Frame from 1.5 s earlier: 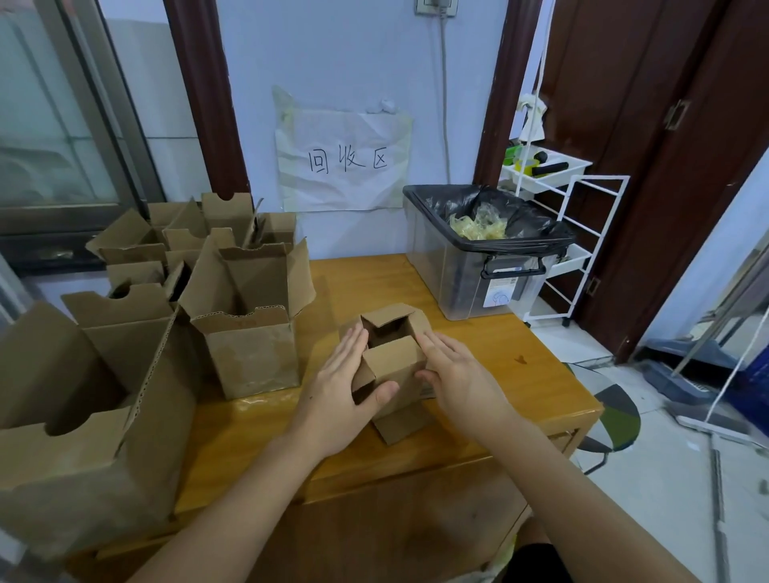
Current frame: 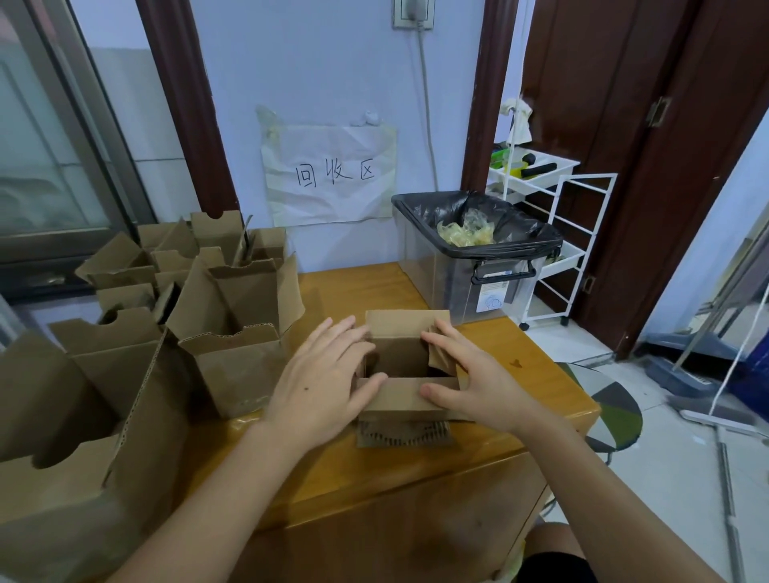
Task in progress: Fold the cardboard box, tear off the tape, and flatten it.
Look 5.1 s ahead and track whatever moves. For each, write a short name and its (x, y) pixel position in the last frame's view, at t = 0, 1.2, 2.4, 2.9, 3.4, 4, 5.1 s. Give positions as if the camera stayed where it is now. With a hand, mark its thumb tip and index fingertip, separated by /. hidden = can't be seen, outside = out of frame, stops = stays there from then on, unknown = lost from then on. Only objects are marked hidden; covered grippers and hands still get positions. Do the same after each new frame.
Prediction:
small brown cardboard box: (402, 382) (411, 373) (388, 330) (392, 374) (397, 374) (431, 377) (377, 397)
left hand: (387, 371)/(376, 342) (401, 376)/(377, 330) (382, 337)/(355, 302) (375, 356)/(355, 325) (387, 367)/(365, 323) (446, 387)/(415, 336) (411, 403)/(376, 361)
right hand: (420, 387)/(419, 330) (444, 404)/(463, 340) (418, 344)/(432, 296) (409, 368)/(417, 332) (399, 366)/(405, 316) (439, 373)/(450, 332) (409, 402)/(417, 396)

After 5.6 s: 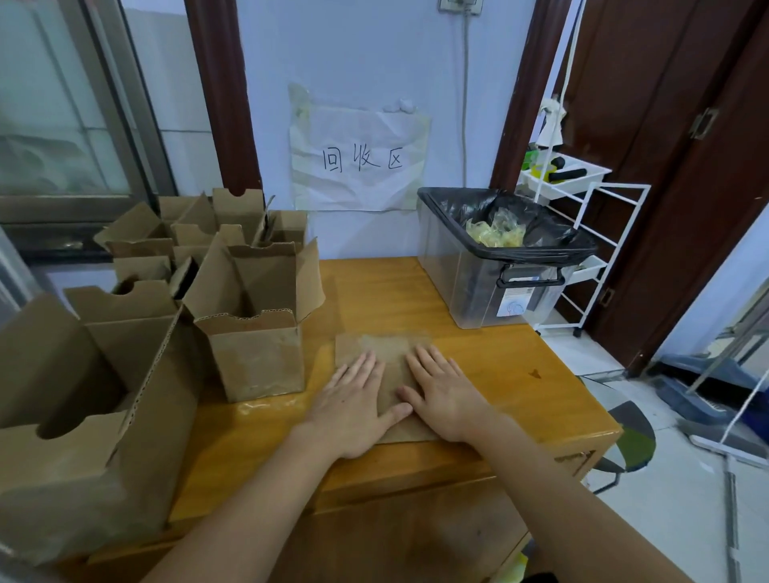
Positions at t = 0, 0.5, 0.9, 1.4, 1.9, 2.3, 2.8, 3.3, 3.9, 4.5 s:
small brown cardboard box: (389, 385) (389, 386) (389, 354) (386, 285) (387, 269) (390, 261) stops
cardboard box with white shipping label: (256, 320) (256, 320) (256, 320) (256, 320) (256, 320) (256, 320) (256, 320) (256, 320) (331, 330) (379, 335)
left hand: (407, 400)/(382, 353) (410, 398)/(381, 354) (395, 355)/(377, 330) (387, 302)/(377, 298) (388, 296)/(383, 286) (399, 315)/(382, 292) (355, 394)/(336, 342) (268, 394)/(194, 357) (315, 393)/(277, 346) (359, 281)/(366, 257)
right hand: (400, 384)/(408, 349) (400, 384)/(407, 351) (404, 370)/(409, 343) (399, 300)/(399, 290) (395, 291)/(400, 279) (406, 303)/(408, 281) (363, 366)/(365, 320) (295, 386)/(324, 316) (345, 386)/(375, 326) (466, 302)/(463, 273)

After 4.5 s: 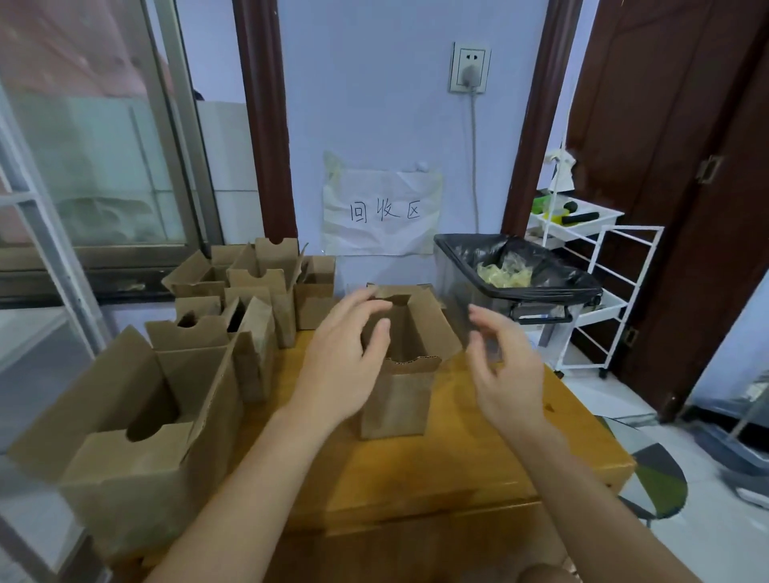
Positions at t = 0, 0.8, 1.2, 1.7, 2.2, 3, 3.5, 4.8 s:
cardboard box with white shipping label: (399, 364) (390, 364) (392, 362) (397, 374) (403, 381) (394, 366) (398, 370) (390, 391)
left hand: (382, 317)/(388, 297) (398, 388)/(350, 333) (417, 417)/(376, 350) (422, 380)/(424, 344) (403, 350)/(369, 313) (357, 364)/(333, 327) (369, 423)/(326, 376) (358, 389)/(352, 349)
right hand: (473, 335)/(470, 310) (396, 390)/(418, 332) (425, 358)/(438, 356) (412, 396)/(446, 329) (433, 404)/(446, 330) (455, 370)/(470, 332) (427, 422)/(462, 366) (425, 368)/(431, 341)

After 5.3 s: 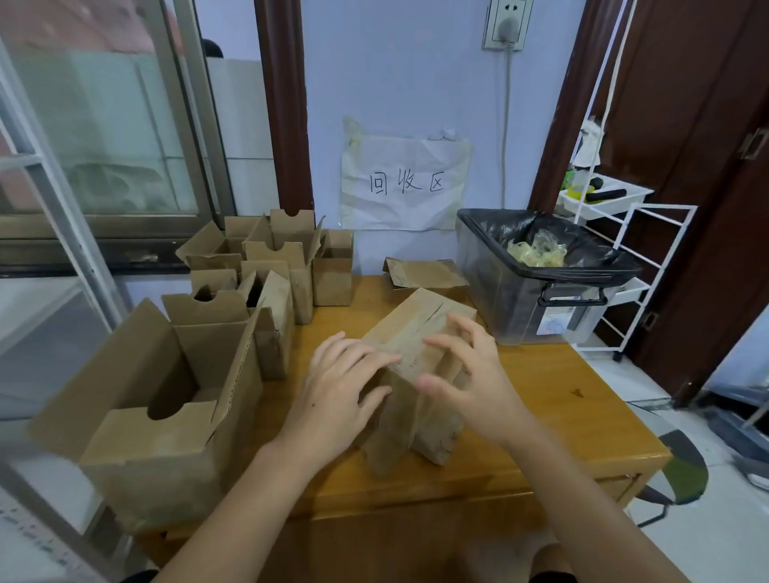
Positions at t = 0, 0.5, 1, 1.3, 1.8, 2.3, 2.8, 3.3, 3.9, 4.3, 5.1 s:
cardboard box with white shipping label: (415, 370) (416, 360) (402, 358) (386, 356) (388, 354) (389, 354) (391, 356) (393, 357) (409, 352) stops
strip of clear yellowish packing tape: (421, 331) (412, 326) (406, 325) (392, 321) (390, 316) (393, 316) (394, 315) (400, 318) (414, 320) (414, 323) (418, 342)
left hand: (389, 387)/(396, 355) (409, 404)/(413, 355) (399, 406)/(410, 347) (419, 393)/(424, 344) (425, 377)/(431, 339) (437, 361)/(433, 340) (446, 396)/(433, 338) (437, 391)/(429, 342) (440, 396)/(429, 344) (435, 405)/(419, 339) (429, 404)/(417, 339)
right hand: (414, 377)/(419, 337) (443, 385)/(435, 350) (434, 388)/(430, 345) (424, 411)/(435, 326) (427, 400)/(440, 331) (422, 385)/(439, 334) (429, 372)/(436, 336) (448, 368)/(444, 367) (435, 397)/(439, 344) (418, 373)/(440, 357) (431, 354)/(435, 358)

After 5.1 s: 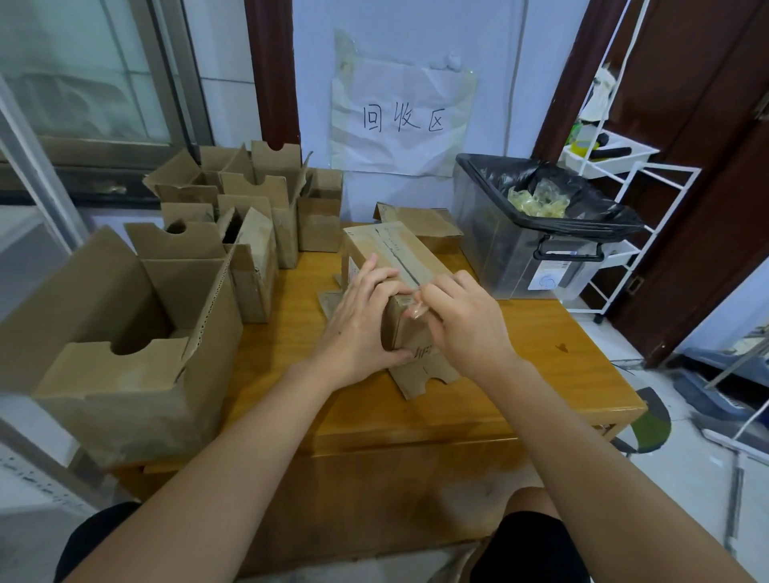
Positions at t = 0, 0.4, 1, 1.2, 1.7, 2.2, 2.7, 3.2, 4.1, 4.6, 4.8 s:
cardboard box with white shipping label: (396, 301) (396, 300) (397, 300) (398, 301) (405, 304) (410, 306) (406, 310) (408, 300) (403, 297) (409, 303) (413, 305)
strip of clear yellowish packing tape: (407, 288) (408, 283) (416, 285) (418, 287) (415, 291) (412, 287) (412, 289) (399, 284) (403, 289) (390, 285) (380, 289)
left hand: (416, 352)/(406, 286) (414, 351)/(406, 288) (415, 350)/(404, 289) (413, 351)/(404, 290) (413, 348)/(406, 266) (409, 344)/(409, 284) (396, 338)/(403, 284) (405, 343)/(376, 277) (435, 345)/(375, 278) (419, 355)/(369, 273) (406, 358)/(360, 264)
right hand: (420, 301)/(424, 306) (432, 305)/(424, 291) (419, 330)/(436, 295) (438, 308)/(436, 298) (414, 341)/(422, 299) (437, 317)/(422, 288) (440, 320)/(431, 307) (408, 323)/(425, 305) (423, 327)/(432, 285) (415, 331)/(416, 295) (391, 359)/(402, 304)

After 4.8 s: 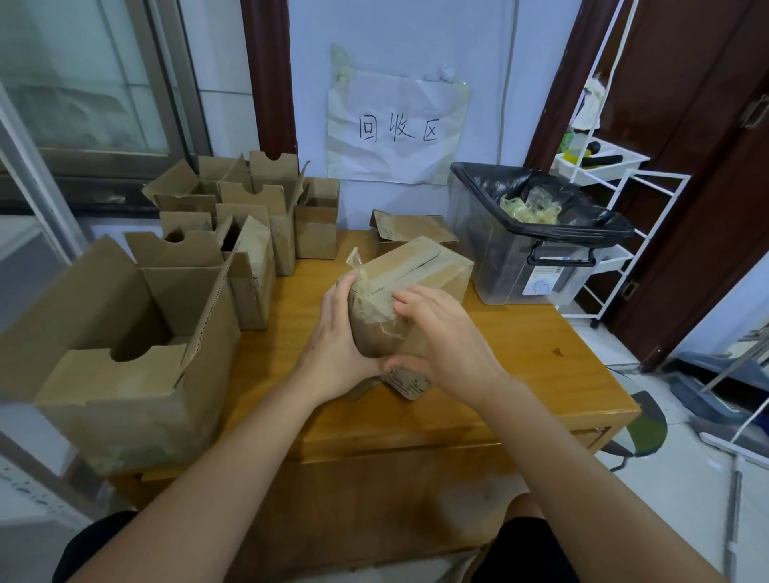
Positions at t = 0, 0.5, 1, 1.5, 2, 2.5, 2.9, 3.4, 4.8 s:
cardboard box with white shipping label: (408, 310) (404, 315) (405, 317) (406, 318) (411, 324) (417, 335) (416, 339) (421, 340) (428, 343)
strip of clear yellowish packing tape: (376, 295) (365, 297) (363, 297) (361, 298) (376, 279) (392, 285) (404, 283) (406, 287) (429, 293)
left hand: (402, 362)/(357, 270) (391, 360)/(346, 266) (392, 361)/(347, 264) (391, 360)/(344, 264) (388, 365)/(355, 264) (404, 345)/(354, 269) (400, 349)/(358, 275) (403, 347)/(360, 271) (426, 335)/(383, 266)
right hand: (387, 363)/(398, 309) (385, 322)/(391, 312) (383, 308)/(394, 313) (392, 318)/(387, 311) (400, 301)/(399, 295) (388, 314)/(374, 290) (417, 287)/(404, 265) (423, 285)/(408, 256) (422, 289)/(420, 292)

